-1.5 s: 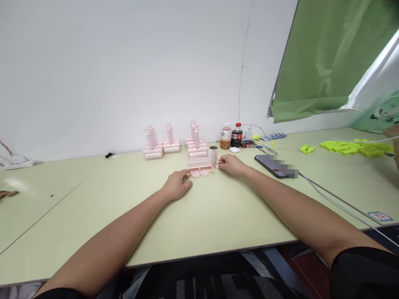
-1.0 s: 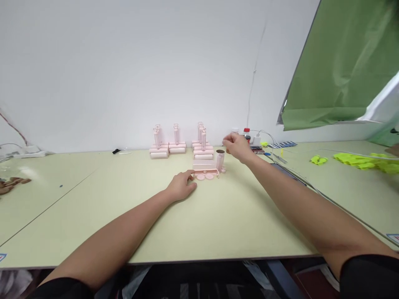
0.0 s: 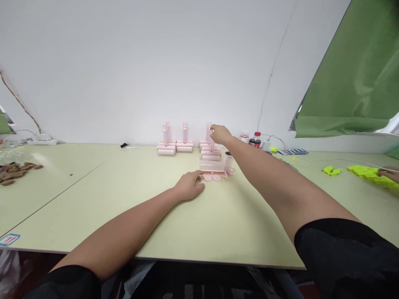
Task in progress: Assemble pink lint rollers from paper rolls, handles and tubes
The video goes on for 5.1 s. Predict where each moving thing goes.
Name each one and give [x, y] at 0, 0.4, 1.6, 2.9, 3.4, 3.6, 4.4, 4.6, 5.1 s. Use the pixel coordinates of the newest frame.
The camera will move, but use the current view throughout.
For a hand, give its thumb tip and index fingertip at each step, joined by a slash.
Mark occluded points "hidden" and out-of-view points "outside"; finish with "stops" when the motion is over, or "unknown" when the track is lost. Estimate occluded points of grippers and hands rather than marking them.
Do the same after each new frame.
pink lint roller frame: [211, 154] [208, 152] [215, 166] [227, 160] [214, 168] [220, 174] [219, 192] [218, 197] [220, 187]
clear plastic roller cover: hidden hidden [204, 166] [196, 164] stops
white paper roll: hidden hidden [205, 166] [218, 160] [203, 169] [207, 174] [209, 193] [208, 196] [202, 181]
clear handle tube: [211, 142] [209, 141] [242, 164] [253, 158] [234, 187] hidden hidden hidden hidden
pink handle cap with loop: hidden hidden [260, 162] [271, 158] [252, 197] hidden hidden hidden hidden
left hand: [202, 185]/[204, 173] [202, 184]/[204, 173] [212, 170]/[209, 162] [197, 159]/[196, 152] [214, 178]/[206, 171] [216, 186]/[210, 169] [215, 203]/[219, 192] [210, 206]/[214, 199] [214, 194]/[210, 188]
right hand: [213, 136]/[210, 131] [211, 133]/[209, 132] [229, 160]/[221, 162] [239, 153]/[234, 156] [226, 163]/[221, 165] [220, 180]/[217, 169] [223, 200]/[216, 192] [223, 204]/[219, 197] [218, 194]/[218, 185]

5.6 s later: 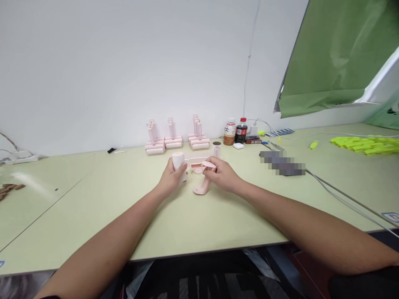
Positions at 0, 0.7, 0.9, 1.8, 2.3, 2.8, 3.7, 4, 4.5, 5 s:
pink lint roller frame: [204, 182] [208, 192] [207, 193] [218, 201] [207, 191] [210, 192] [225, 194] [223, 192] [226, 192] [222, 191]
white paper roll: [179, 164] [193, 177] [192, 176] [182, 168] [187, 166] [188, 166] [174, 161] [156, 158] stops
round pink end cap: [178, 154] [200, 176] [203, 176] [200, 184] [200, 184] [200, 184] [200, 184] [200, 184] [200, 184] [195, 185]
round pink end cap: hidden hidden hidden hidden hidden [204, 174] [209, 181] stops
left hand: [188, 164]/[184, 163] [194, 184]/[201, 170] [194, 184]/[199, 171] [190, 162]/[186, 164] [190, 161]/[192, 164] [191, 162]/[192, 163] [179, 159]/[170, 154] [162, 161]/[155, 156] [180, 166]/[180, 163] [196, 188]/[196, 186]
right hand: [204, 171]/[204, 170] [203, 179]/[203, 177] [205, 178]/[204, 175] [205, 184]/[208, 183] [201, 177]/[209, 173] [205, 177]/[211, 173] [214, 178]/[212, 176] [213, 177]/[213, 175] [213, 178]/[215, 177] [211, 176]/[208, 172]

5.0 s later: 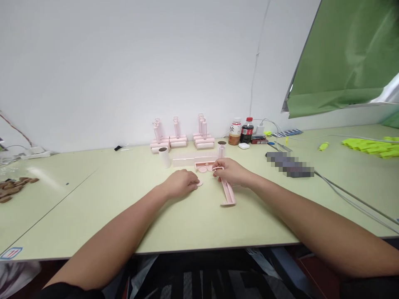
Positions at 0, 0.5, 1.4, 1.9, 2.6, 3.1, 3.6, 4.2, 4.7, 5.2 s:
pink lint roller frame: [227, 190] [225, 188] [226, 189] [226, 189] [214, 183] [206, 183] [200, 180] [201, 178] [194, 172] [177, 161]
round pink end cap: [199, 184] [195, 178] hidden hidden [178, 170] stops
clear handle tube: hidden hidden hidden hidden hidden hidden hidden hidden [207, 178] [186, 189]
left hand: [200, 187]/[200, 185] [199, 182]/[195, 179] [207, 195]/[195, 184] [199, 180]/[192, 173] [213, 178]/[211, 185] [209, 179]/[203, 181] [203, 178]/[203, 180] [204, 175]/[201, 179] [196, 174]/[198, 171] [179, 159]/[180, 159]
right hand: [216, 176]/[213, 171] [214, 170]/[213, 169] [215, 173]/[213, 170] [215, 172]/[213, 170] [210, 167]/[210, 163] [203, 174]/[202, 167] [200, 183]/[200, 190] [199, 181]/[202, 187] [203, 180]/[214, 182] [193, 192]/[186, 189]

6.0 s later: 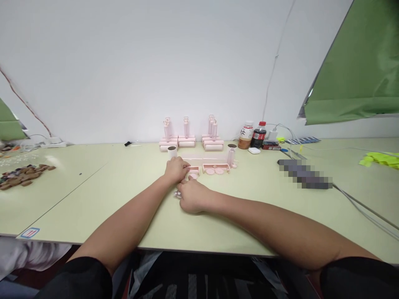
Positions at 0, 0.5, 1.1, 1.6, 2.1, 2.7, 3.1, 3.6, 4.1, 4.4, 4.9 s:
clear handle tube: [178, 194] [180, 186] [187, 177] [193, 169] [181, 158] [172, 159] [171, 159] [174, 161] stops
pink handle cap with loop: hidden hidden hidden [204, 177] [204, 192] [211, 179] [215, 171] [220, 162] [205, 182] [201, 184] [162, 169]
left hand: [188, 168]/[190, 167] [185, 167]/[192, 165] [188, 157]/[186, 160] [190, 153]/[186, 160] [179, 144]/[179, 156] [176, 165]/[171, 167] [177, 168]/[170, 169] [176, 172]/[172, 169] [205, 183]/[199, 182] [204, 191]/[199, 189] [166, 176]/[162, 173]
right hand: [185, 201]/[181, 196] [185, 194]/[179, 184] [185, 178]/[182, 174] [197, 180]/[202, 183] [196, 200]/[199, 196] [238, 158]/[236, 157] [267, 154]/[270, 151] [218, 168]/[212, 159] [204, 187]/[197, 167] [201, 186]/[196, 172] [203, 190]/[197, 184]

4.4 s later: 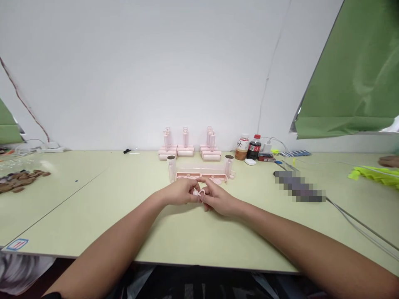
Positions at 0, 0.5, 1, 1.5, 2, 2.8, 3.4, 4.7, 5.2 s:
pink handle cap with loop: [199, 194] [161, 178] [166, 176] stops
pink lint roller frame with handle: [212, 151] [212, 151] [212, 151] [212, 151] [212, 151] [212, 150] [205, 135] [250, 150] [242, 157]
clear plastic roller cover: hidden hidden hidden hidden hidden hidden [204, 143] [233, 188] [224, 182]
white paper roll: hidden hidden hidden hidden hidden hidden hidden [243, 158] [235, 163]
left hand: [203, 201]/[197, 199] [164, 185]/[160, 182] [173, 183]/[165, 174] [173, 181]/[165, 171] [164, 184]/[163, 171] [166, 180]/[163, 170] [178, 160]/[172, 156] [234, 195]/[232, 180] [224, 189]/[223, 177]
right hand: [200, 196]/[194, 182] [201, 200]/[195, 194] [200, 201]/[195, 197] [201, 200]/[195, 196] [202, 187]/[197, 186] [206, 139]/[210, 132] [198, 115]/[200, 102] [249, 153]/[248, 147] [240, 159]/[238, 152]

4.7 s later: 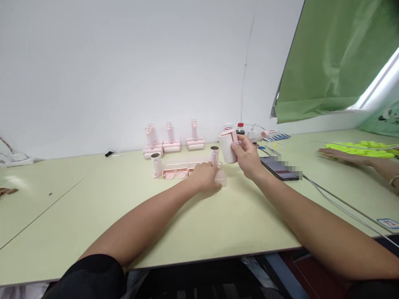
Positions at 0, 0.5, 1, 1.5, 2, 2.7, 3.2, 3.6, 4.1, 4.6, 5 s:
pink lint roller frame with handle: [234, 140] [227, 147] [222, 150] [198, 164] [209, 188] [206, 200] [206, 202] [205, 201] [211, 185] [203, 181] [209, 160]
clear plastic roller cover: [220, 179] [211, 174] hidden hidden hidden [201, 172] [201, 172] [201, 172] [201, 172] hidden hidden
white paper roll: [227, 148] [220, 154] [214, 157] [189, 172] [199, 190] [199, 198] [199, 201] [198, 198] [188, 185] [189, 184] [176, 165]
left hand: [222, 185]/[219, 171] [213, 181]/[211, 169] [215, 167]/[208, 155] [197, 179]/[192, 168] [209, 200]/[207, 188] [207, 206]/[207, 196] [205, 208]/[207, 199] [201, 204]/[203, 198] [192, 198]/[193, 186] [191, 199]/[195, 189] [189, 174]/[182, 170]
right hand: [232, 142]/[231, 137] [224, 149]/[222, 143] [218, 157]/[217, 143] [206, 183]/[202, 160] [207, 196]/[206, 190] [204, 205]/[203, 201] [203, 209]/[201, 204] [203, 205]/[204, 206] [206, 197]/[197, 182] [217, 191]/[208, 182] [214, 170]/[216, 171]

